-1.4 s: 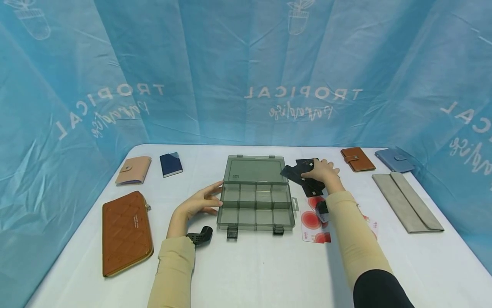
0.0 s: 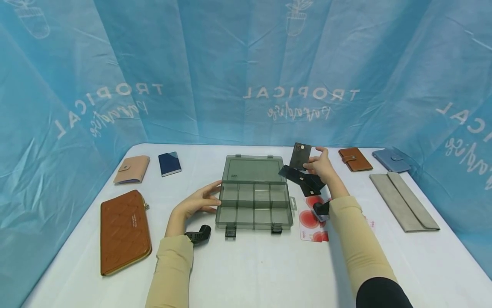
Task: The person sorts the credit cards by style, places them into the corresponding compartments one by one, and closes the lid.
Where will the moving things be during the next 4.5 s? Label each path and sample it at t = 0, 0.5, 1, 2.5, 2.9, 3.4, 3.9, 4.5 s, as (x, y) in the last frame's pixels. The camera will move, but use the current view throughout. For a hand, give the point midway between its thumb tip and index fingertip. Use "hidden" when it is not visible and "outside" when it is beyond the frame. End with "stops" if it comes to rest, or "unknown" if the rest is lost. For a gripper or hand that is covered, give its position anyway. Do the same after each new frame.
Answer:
black credit card: (300, 157) (282, 157) (254, 171) (237, 199) stops
right hand: (303, 156) (284, 156) (254, 164) (244, 174) (281, 167) (284, 171) (294, 165) (295, 156)

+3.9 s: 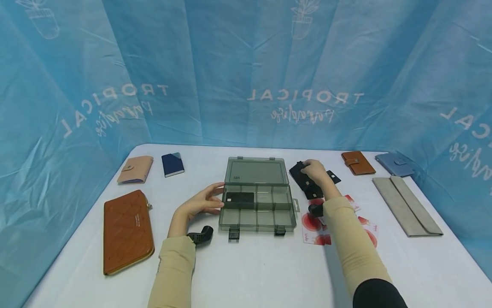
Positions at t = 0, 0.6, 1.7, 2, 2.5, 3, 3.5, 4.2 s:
black credit card: (299, 171) (297, 168) (273, 197) (273, 198) stops
black credit card: (333, 177) (333, 177) (333, 177) (333, 177) (333, 177) (333, 177) (324, 179) (323, 177)
right hand: (297, 167) (298, 158) (271, 192) (272, 192) (273, 191) (298, 175) (322, 178) (323, 176)

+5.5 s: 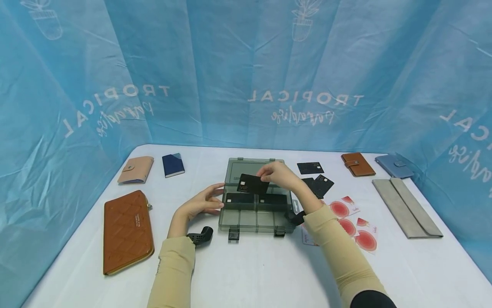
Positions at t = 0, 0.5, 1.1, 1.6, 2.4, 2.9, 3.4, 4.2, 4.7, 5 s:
black credit card: (253, 184) (240, 195) (239, 198) stops
black credit card: (322, 185) (322, 185) (322, 185) (322, 185) (320, 185) (321, 185) (310, 175) (274, 198) (273, 199) (273, 202)
right hand: (253, 177) (241, 189) (240, 195) (250, 187) (312, 182) (320, 185) (310, 174) (272, 191) (273, 192) (283, 183)

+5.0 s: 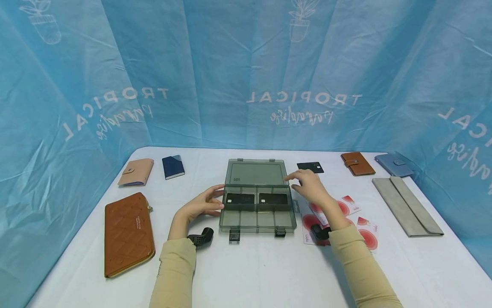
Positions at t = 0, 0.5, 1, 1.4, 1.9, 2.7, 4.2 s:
black credit card: (310, 188) (310, 188) (308, 183) (300, 173) (291, 179) (246, 189) (240, 201)
right hand: (283, 183) (310, 195) (311, 183) (302, 168) (284, 165) (246, 185) (287, 163)

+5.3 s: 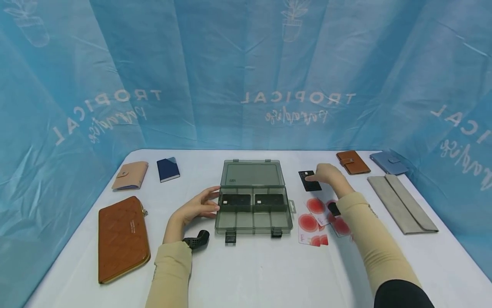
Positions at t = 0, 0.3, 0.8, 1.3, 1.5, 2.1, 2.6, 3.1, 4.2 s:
black credit card: (307, 178) (306, 180) (302, 167) (273, 188) (270, 196) (269, 202) stops
red and white credit card: (317, 210) (317, 210) (317, 210) (317, 210) (317, 210) (317, 210) (317, 210) (317, 209) (263, 199)

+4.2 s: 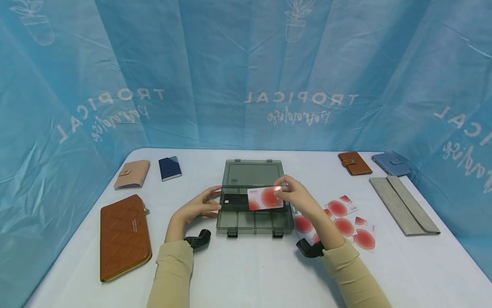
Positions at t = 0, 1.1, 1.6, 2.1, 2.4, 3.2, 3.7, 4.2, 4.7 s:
red and white credit card: (265, 198) (235, 221) stops
red and white credit card: (304, 228) (304, 228) (304, 228) (306, 230) (306, 222) (307, 220) (313, 199) (288, 197) (271, 220)
right hand: (268, 190) (241, 216) (275, 203) (306, 225) (309, 226) (304, 218) (315, 192) (288, 190) (271, 214)

